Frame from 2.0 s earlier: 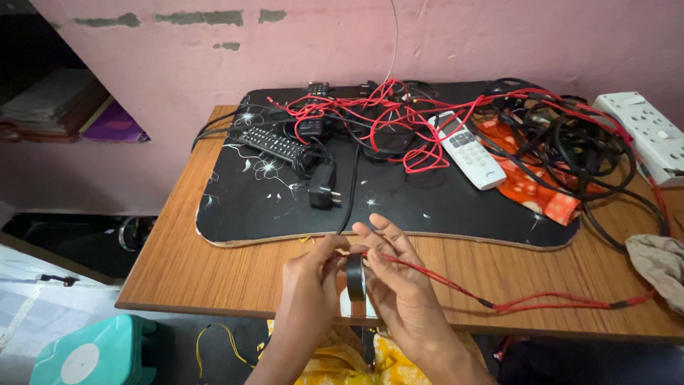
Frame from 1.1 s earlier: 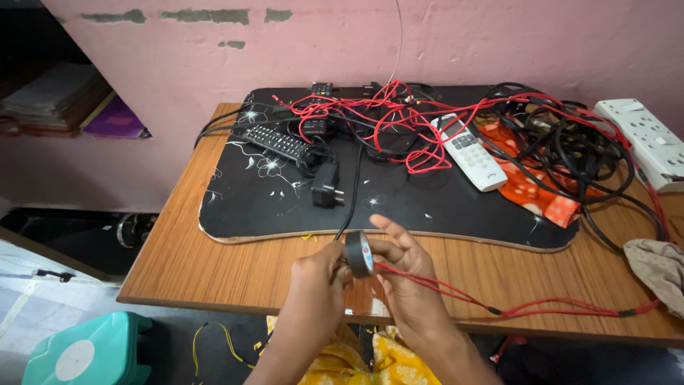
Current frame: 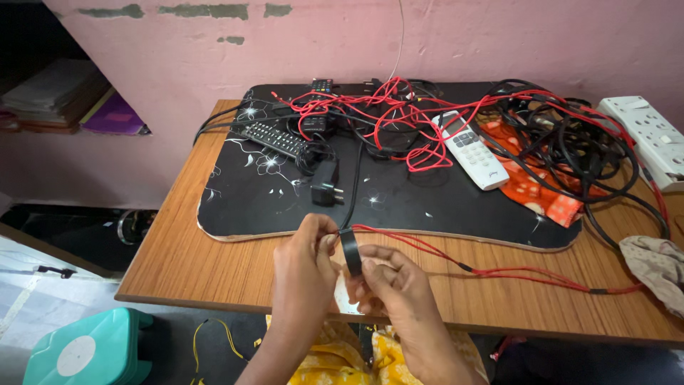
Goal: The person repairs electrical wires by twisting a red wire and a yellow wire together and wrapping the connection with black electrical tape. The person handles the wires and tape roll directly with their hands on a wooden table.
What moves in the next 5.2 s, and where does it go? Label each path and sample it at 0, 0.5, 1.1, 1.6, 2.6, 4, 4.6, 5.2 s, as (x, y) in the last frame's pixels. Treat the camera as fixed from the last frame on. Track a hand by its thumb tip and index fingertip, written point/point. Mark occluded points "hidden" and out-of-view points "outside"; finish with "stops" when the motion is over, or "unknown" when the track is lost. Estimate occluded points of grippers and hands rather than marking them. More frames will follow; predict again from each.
black electrical tape roll: (351, 252) (359, 246) (367, 262) (350, 246) (370, 232) (359, 226) (364, 262) (392, 261)
spliced red and yellow wire: (356, 228) (359, 229) (389, 258) (362, 236) (379, 251) (376, 243) (363, 234) (383, 246)
left hand: (329, 236)/(331, 233) (333, 242)/(341, 243) (351, 265)/(361, 248) (330, 246)/(337, 230) (355, 261)/(358, 264) (348, 247)/(350, 240) (345, 235)/(354, 237) (368, 248)/(369, 243)
right hand: (367, 264)/(357, 258) (367, 266)/(370, 245) (371, 245)/(360, 232) (371, 289)/(353, 293) (371, 268)/(372, 282) (361, 248)/(368, 239) (382, 262)/(381, 283) (373, 256)/(373, 239)

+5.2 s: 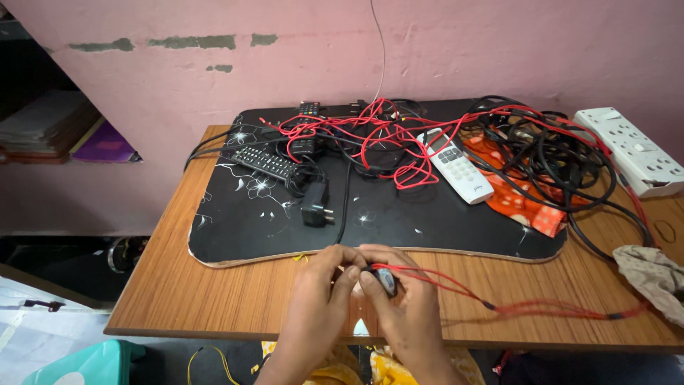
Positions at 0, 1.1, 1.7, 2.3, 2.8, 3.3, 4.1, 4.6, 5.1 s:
black electrical tape roll: (383, 280) (377, 261) (382, 267) (388, 276) (387, 279) (382, 277) (374, 279) (391, 271) (388, 277)
spliced red and yellow wire: (373, 266) (365, 243) (367, 250) (369, 254) (370, 256) (370, 251) (358, 252) (368, 326) (352, 253)
left hand: (358, 268)/(359, 263) (360, 251)/(357, 244) (364, 256)/(361, 251) (367, 266)/(364, 257) (374, 261)/(360, 268) (366, 262)/(354, 272) (357, 261)/(347, 267) (360, 336)/(358, 355) (356, 264)/(355, 271)
right hand: (364, 276)/(364, 259) (363, 265)/(365, 244) (362, 270)/(364, 246) (371, 271)/(375, 254) (371, 274)/(371, 262) (366, 271)/(372, 267) (358, 268)/(368, 267) (373, 252)/(380, 269) (388, 251)/(382, 256)

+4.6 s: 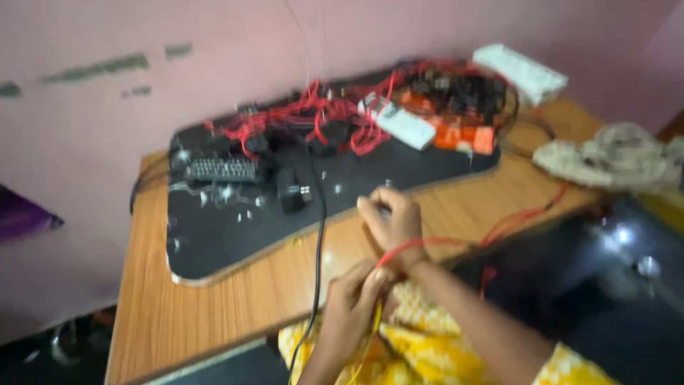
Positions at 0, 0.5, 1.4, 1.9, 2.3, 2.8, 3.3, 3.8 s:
black electrical tape roll: (383, 211) (387, 207) (384, 180) (386, 203) (388, 204) (402, 208) (385, 185) (448, 101)
spliced red and yellow wire: (382, 262) (345, 203) (358, 210) (365, 217) (371, 220) (384, 221) (350, 192) (341, 197)
left hand: (378, 273)/(383, 290) (353, 210)/(353, 219) (360, 214)/(350, 194) (359, 223)/(355, 201) (359, 224)/(360, 206) (375, 227)/(375, 209) (354, 199)/(341, 181) (350, 211)/(342, 194)
right hand: (361, 200)/(372, 214) (375, 190)/(372, 197) (403, 179)/(364, 188) (372, 194)/(364, 203) (372, 194)/(366, 203) (374, 203)/(357, 198) (377, 210)/(355, 219) (440, 144)/(426, 113)

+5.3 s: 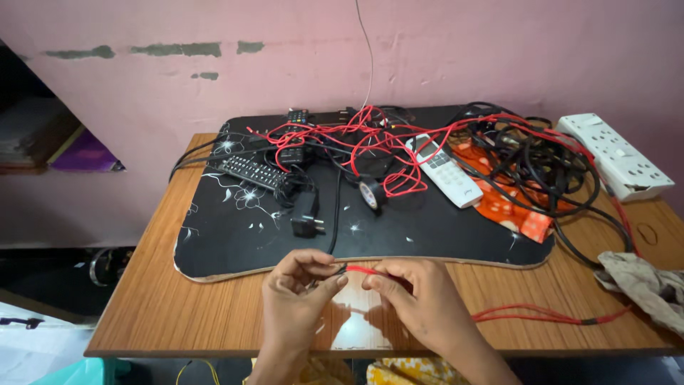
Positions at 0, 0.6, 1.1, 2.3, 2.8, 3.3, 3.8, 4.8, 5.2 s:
spliced red and yellow wire: (347, 268) (353, 265) (352, 256) (292, 218) (45, 143) (289, 138) (300, 139) (362, 121) (383, 78)
beige cloth rag: (647, 287) (647, 287) (647, 287) (674, 256) (640, 264) (607, 272) stops
left hand: (343, 278)/(330, 260) (347, 272)/(351, 266) (341, 263)/(340, 264) (275, 229)/(283, 223) (43, 168)/(57, 157) (275, 149)/(282, 142) (298, 159)/(294, 155) (187, 167)/(204, 151) (158, 64)/(175, 40)
right hand: (371, 279)/(370, 283) (374, 272)/(368, 284) (370, 264)/(362, 276) (616, 284)/(633, 272) unknown

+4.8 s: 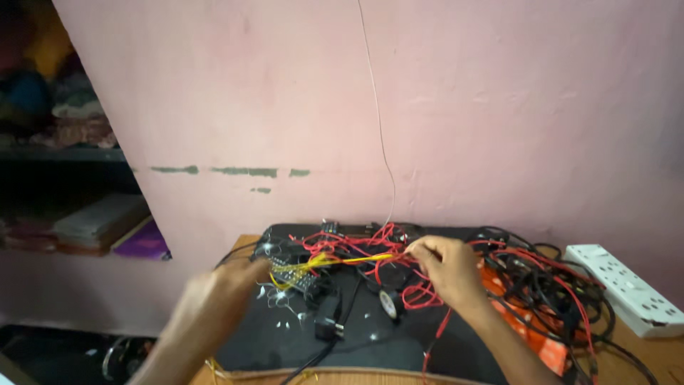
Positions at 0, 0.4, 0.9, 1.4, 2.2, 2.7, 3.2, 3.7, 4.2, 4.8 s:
spliced red and yellow wire: (390, 257) (408, 229) (426, 280) (417, 298) (422, 302) (414, 307) (397, 315) (388, 323) stops
left hand: (247, 281)/(263, 269) (253, 210)/(269, 197) (278, 284)/(285, 278) (270, 326)/(269, 326) (270, 338)/(271, 339) (235, 347)/(234, 345) (187, 382)/outside outside outside outside
right hand: (414, 245)/(411, 253) (432, 231)/(426, 230) (456, 277)/(460, 276) (462, 297)/(461, 297) (467, 295)/(469, 295) (457, 298)/(461, 299) (456, 300)/(456, 302) (455, 309)/(451, 308) (452, 304)/(450, 308) (459, 307)/(458, 306)

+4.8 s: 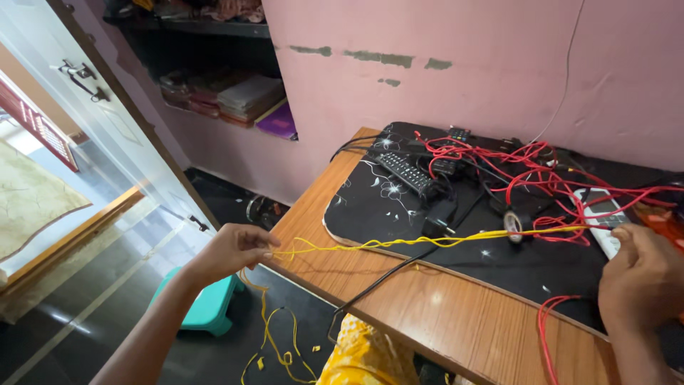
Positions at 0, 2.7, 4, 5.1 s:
spliced red and yellow wire: (524, 231) (469, 255) (480, 252) (581, 251)
left hand: (272, 254)/(277, 243) (53, 336)/(55, 332) (105, 330)/(109, 325) (526, 268)/(525, 267)

